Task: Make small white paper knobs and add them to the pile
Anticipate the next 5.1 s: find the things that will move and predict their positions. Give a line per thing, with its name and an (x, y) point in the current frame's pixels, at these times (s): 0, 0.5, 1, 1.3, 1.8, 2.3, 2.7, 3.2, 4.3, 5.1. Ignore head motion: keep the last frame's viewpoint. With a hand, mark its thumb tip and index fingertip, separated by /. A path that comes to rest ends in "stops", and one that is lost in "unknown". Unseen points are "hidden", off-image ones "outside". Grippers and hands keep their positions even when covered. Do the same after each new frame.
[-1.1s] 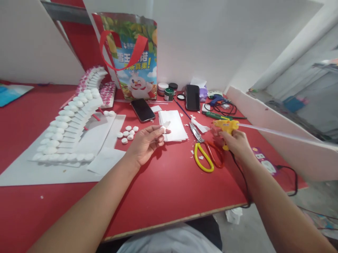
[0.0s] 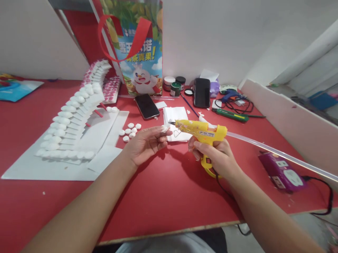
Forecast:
yellow hot glue gun: (207, 134) (207, 134) (202, 138) (202, 137) (201, 138) (203, 138) (200, 139) (202, 137) (239, 127) (238, 128)
left hand: (165, 129)/(165, 129) (163, 130)/(164, 129) (167, 129)/(166, 130) (168, 129)/(169, 132) (166, 128)/(167, 131) (171, 129)/(168, 129) stops
right hand: (194, 143)/(193, 149) (194, 143)/(193, 151) (190, 146)/(196, 155) (191, 145)/(200, 156) (190, 146)/(201, 157) (193, 146)/(202, 157) (189, 146)/(198, 158) (192, 144)/(200, 155) (227, 130)/(239, 140) (217, 161)/(214, 155)

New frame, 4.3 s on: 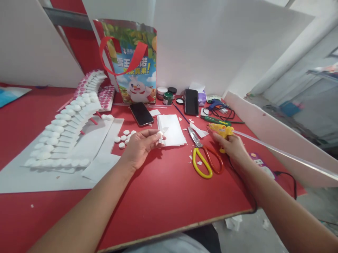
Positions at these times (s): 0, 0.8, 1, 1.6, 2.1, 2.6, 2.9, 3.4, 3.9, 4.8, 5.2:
right hand: (214, 134)/(224, 143) (205, 161)/(203, 156) (168, 133)/(169, 134) (167, 134)/(170, 134) (168, 134)/(170, 134) (168, 136)/(169, 136) (168, 136)/(168, 136) (166, 135)/(169, 133) (164, 137)/(166, 134) (167, 139)/(161, 136) (167, 141)/(157, 135)

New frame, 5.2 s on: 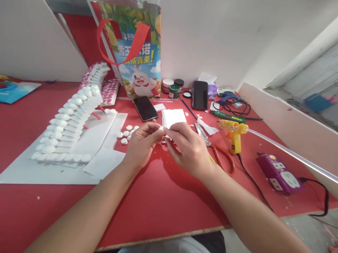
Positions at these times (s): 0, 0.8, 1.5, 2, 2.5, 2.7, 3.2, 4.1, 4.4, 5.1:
left hand: (166, 129)/(161, 129) (166, 131)/(163, 131) (165, 130)/(161, 129) (165, 129)/(158, 128) (164, 128)/(157, 128) (161, 126)/(156, 127) (165, 129)/(162, 131) (168, 134)/(164, 129) (169, 133)/(163, 131) (168, 135)/(164, 118)
right hand: (170, 139)/(160, 133) (173, 136)/(161, 132) (174, 141)/(161, 131) (170, 143)/(159, 133) (172, 143)/(160, 134) (173, 138)/(167, 135) (175, 131)/(171, 136) (172, 136)/(164, 135) stops

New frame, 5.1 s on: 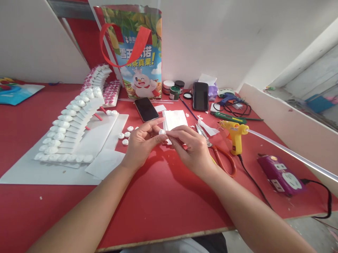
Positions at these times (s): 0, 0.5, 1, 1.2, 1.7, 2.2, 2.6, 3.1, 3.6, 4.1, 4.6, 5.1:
small white paper knob: (162, 133) (163, 133) (160, 132) (159, 132) (171, 145) (165, 134) (163, 135) (163, 134) (163, 133) (162, 132) (166, 135) (168, 135)
left hand: (168, 136)/(165, 119) (169, 135)/(167, 119) (162, 129)/(167, 119) (162, 130)/(167, 118) (172, 142)/(181, 134) (168, 135)/(165, 131) (171, 137)/(163, 133) (171, 137)/(163, 134) (168, 134)/(163, 133) (166, 132)/(164, 131) (167, 134)/(168, 128) (169, 135)/(172, 128)
right hand: (172, 137)/(163, 136) (173, 138)/(164, 138) (173, 134)/(169, 139) (177, 129)/(181, 137) (170, 130)/(179, 136) (177, 133)/(175, 133) (174, 138)/(167, 140) (174, 141)/(166, 140) (174, 141)/(165, 138) (172, 141)/(162, 139) (170, 134)/(172, 139) (170, 135)/(174, 138)

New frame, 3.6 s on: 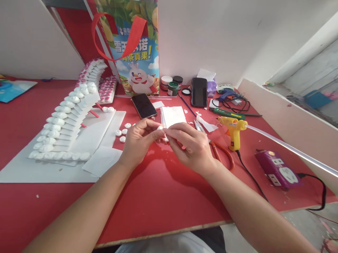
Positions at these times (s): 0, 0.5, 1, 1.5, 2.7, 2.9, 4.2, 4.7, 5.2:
left hand: (166, 130)/(160, 129) (163, 127)/(162, 127) (165, 130)/(166, 124) (166, 131)/(170, 124) (167, 133)/(174, 121) (167, 132)/(173, 121) (168, 133)/(172, 121) (167, 130)/(170, 121) (164, 130)/(167, 121)
right hand: (172, 137)/(162, 134) (170, 137)/(160, 135) (167, 129)/(170, 135) (167, 131)/(172, 134) (170, 129)/(174, 133) (169, 128)/(173, 132) (167, 130)/(171, 132) (177, 122)/(177, 120) (187, 125)/(187, 126)

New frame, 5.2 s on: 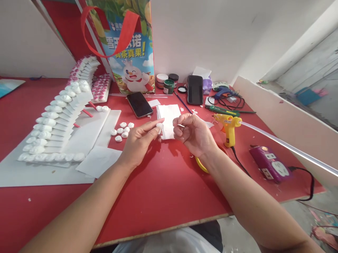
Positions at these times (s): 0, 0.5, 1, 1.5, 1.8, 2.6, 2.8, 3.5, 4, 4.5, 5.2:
small white paper knob: (160, 126) (159, 126) (159, 126) (159, 125) (159, 125) (163, 127) (165, 126) (165, 131) (166, 132) (163, 130) (161, 130)
left hand: (160, 128)/(163, 119) (159, 127)/(163, 119) (160, 128)/(163, 119) (160, 127)/(164, 120) (160, 127)/(166, 119) (164, 128)/(167, 117) (165, 129)/(168, 117) (166, 129)/(167, 126) (168, 132)/(167, 127) (165, 129)/(165, 128) (163, 127)/(162, 126)
right hand: (183, 122)/(183, 123) (179, 114)/(181, 119) (210, 88)/(211, 110) (191, 106)/(198, 114) (178, 118)/(181, 112) (163, 128)/(165, 128) (164, 128)/(166, 128) (169, 131)/(168, 132) (171, 131)/(170, 135) (174, 121)/(182, 127) (223, 144)/(235, 149)

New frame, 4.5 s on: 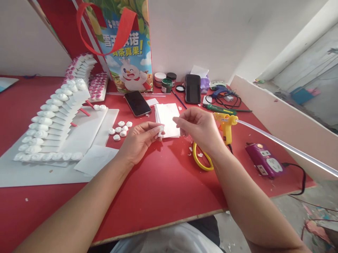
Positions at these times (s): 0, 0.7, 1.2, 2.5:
yellow hot glue gun: (227, 122) (227, 122) (236, 116) (196, 138)
right hand: (172, 120)/(180, 125) (220, 142)/(231, 147) (226, 120)/(226, 126) (188, 144)/(200, 161)

